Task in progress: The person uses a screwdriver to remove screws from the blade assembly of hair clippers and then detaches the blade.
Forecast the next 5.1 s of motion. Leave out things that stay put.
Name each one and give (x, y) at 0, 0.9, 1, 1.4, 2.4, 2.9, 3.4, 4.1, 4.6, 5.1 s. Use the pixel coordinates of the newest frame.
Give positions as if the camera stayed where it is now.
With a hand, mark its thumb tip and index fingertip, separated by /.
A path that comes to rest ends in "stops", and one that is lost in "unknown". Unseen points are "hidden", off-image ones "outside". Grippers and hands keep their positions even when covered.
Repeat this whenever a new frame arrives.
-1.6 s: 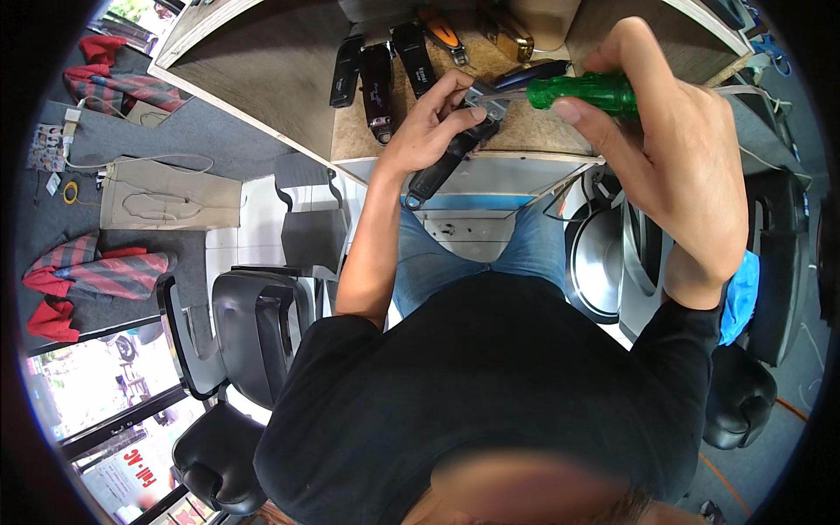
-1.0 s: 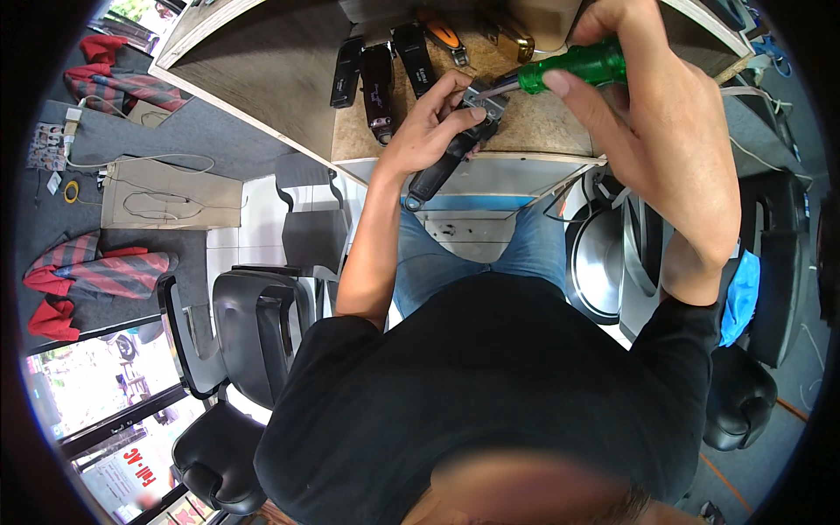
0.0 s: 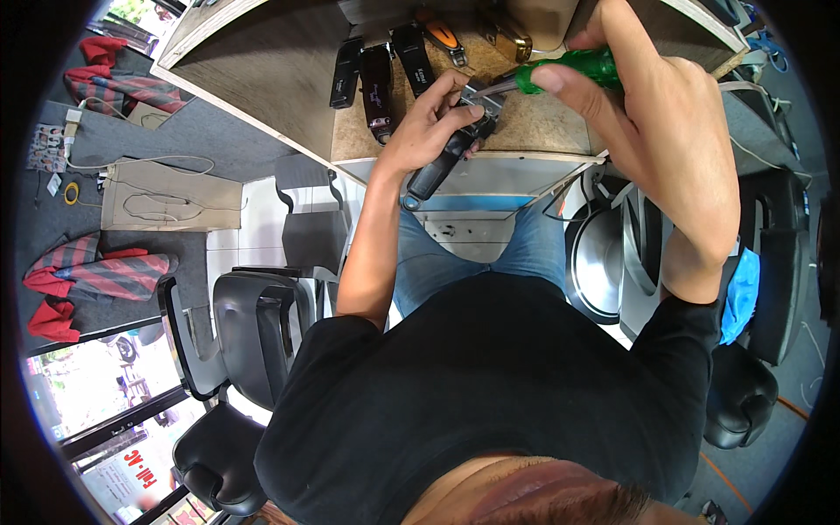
green-handled screwdriver: (533, 77) (514, 71) (525, 74) (513, 78) (512, 84) (545, 79) (578, 99) (547, 109) (556, 98) (581, 97)
left hand: (481, 115)/(478, 97) (477, 115)/(473, 99) (476, 116)/(473, 99) (478, 129)/(475, 106) (486, 129)/(485, 106) (480, 123)/(477, 100) (487, 125)/(486, 90) (490, 138)/(491, 100) (493, 136)/(496, 100) (468, 100)/(455, 86)
right hand: (557, 88)/(597, 40) (532, 61)/(581, 24) (528, 69)/(578, 30) (498, 78)/(549, 27) (530, 89)/(559, 47) (584, 71)/(605, 51) (616, 96)/(635, 80) (570, 110)/(591, 83) (579, 105)/(607, 66) (595, 143)/(615, 134)

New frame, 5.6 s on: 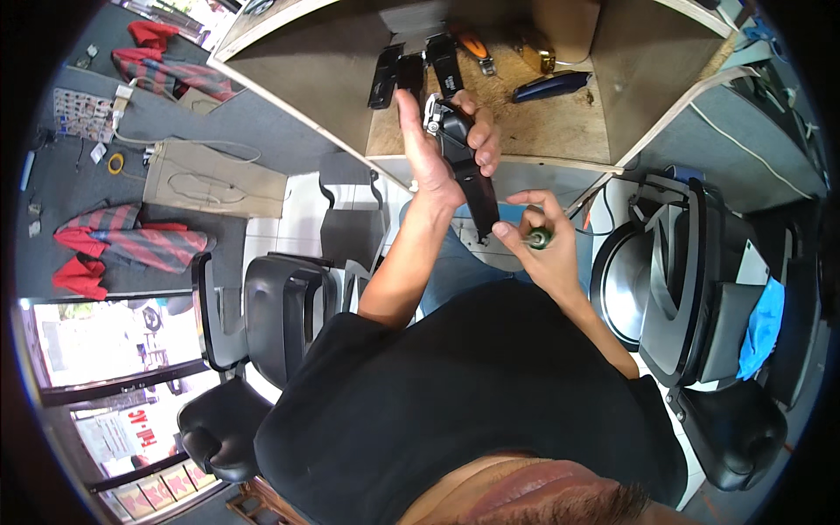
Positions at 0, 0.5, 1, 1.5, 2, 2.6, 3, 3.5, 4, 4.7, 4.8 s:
maroon and black hair clipper: (462, 163) (521, 173) (516, 184) (514, 187) (517, 182) (513, 178) (510, 178) (466, 163) (469, 132) stops
green-handled screwdriver: (538, 236) (526, 237) (527, 261) (533, 264) (532, 256) (532, 250) (520, 256) (562, 160) (543, 88) (539, 99) (536, 101)
left hand: (390, 95)/(465, 110) (476, 111)/(522, 125) (474, 125)/(521, 130) (478, 138)/(518, 127) (467, 154)/(518, 111) (479, 179)/(512, 111) (461, 139)/(517, 118) (424, 109)/(481, 143) (459, 76)/(502, 122) (467, 80)/(503, 132) (465, 79)/(503, 137)
right hand: (494, 230)/(512, 208) (497, 235)/(523, 218) (502, 240)/(524, 209) (501, 251)/(521, 218) (503, 234)/(531, 199) (499, 237)/(526, 197) (497, 237)/(523, 201) (537, 159)/(549, 139) (539, 96)/(545, 98) (527, 108)/(538, 104) (524, 109)/(536, 108)

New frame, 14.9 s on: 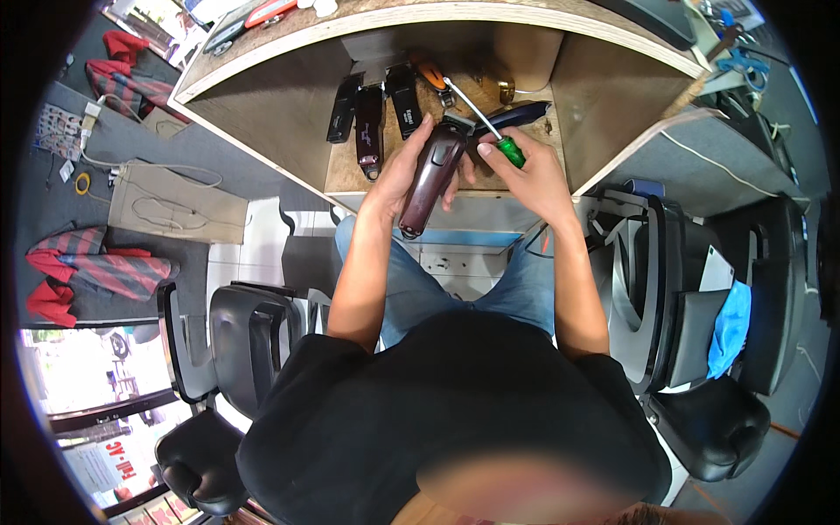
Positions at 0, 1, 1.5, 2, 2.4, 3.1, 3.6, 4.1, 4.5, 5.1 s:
maroon and black hair clipper: (434, 173) (392, 169) (426, 164) (426, 163) (405, 175) (451, 177) (476, 199) (489, 211) (489, 214) (489, 223)
green-handled screwdriver: (501, 140) (515, 128) (512, 128) (512, 132) (511, 133) (491, 202) (526, 214) (532, 205) (533, 209) (534, 213)
left hand: (426, 114)/(466, 165) (352, 116)/(430, 112) (393, 100)/(444, 124) (390, 109)/(449, 109) (360, 119)/(432, 124) (422, 137)/(438, 129) (431, 126)/(481, 134) (433, 138)/(496, 142) (435, 140)/(499, 149) (430, 150)/(500, 164)
right hand: (484, 150)/(490, 146) (503, 135)/(511, 118) (499, 136)/(507, 122) (498, 140)/(506, 127) (497, 143)/(504, 129) (444, 231)/(479, 194) (482, 231)/(504, 226) (513, 220)/(490, 205) (514, 224)/(512, 218) (503, 239)/(512, 225)

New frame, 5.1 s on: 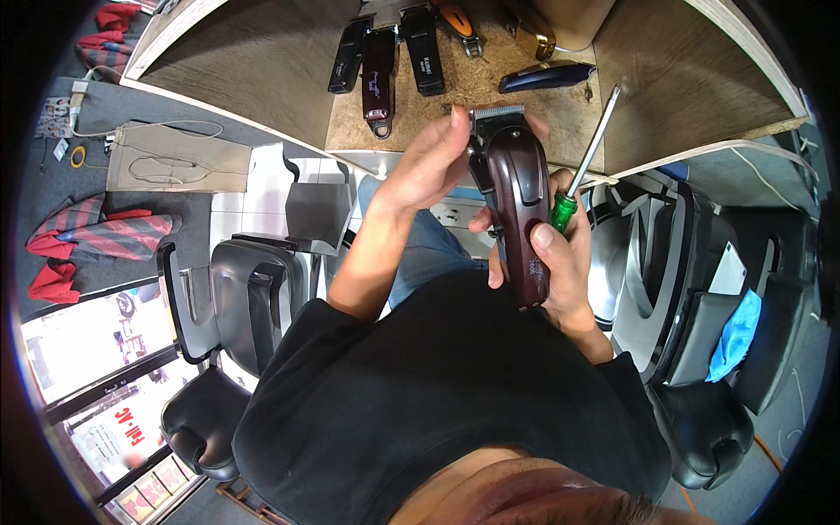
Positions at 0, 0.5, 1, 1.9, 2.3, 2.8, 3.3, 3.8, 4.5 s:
maroon and black hair clipper: (516, 199) (498, 216) (507, 217) (504, 221) (503, 228) (506, 221) (522, 202) (496, 182) (443, 114)
green-handled screwdriver: (570, 196) (554, 206) (563, 205) (562, 213) (561, 220) (564, 213) (573, 194) (544, 181) (544, 89)
left hand: (452, 109)/(531, 129) (407, 125)/(508, 168) (424, 127)/(517, 132) (426, 140)/(517, 140) (433, 150)/(512, 141) (447, 136)/(518, 162) (463, 118)/(503, 112) (513, 150)/(502, 117) (444, 63)/(460, 44)
right hand: (533, 224)/(541, 203) (515, 254)/(519, 217) (531, 238)/(536, 211) (522, 243)/(539, 221) (520, 253)/(533, 229) (517, 238)/(541, 222) (536, 209)/(552, 201) (492, 196)/(516, 175) (533, 96)/(552, 80)

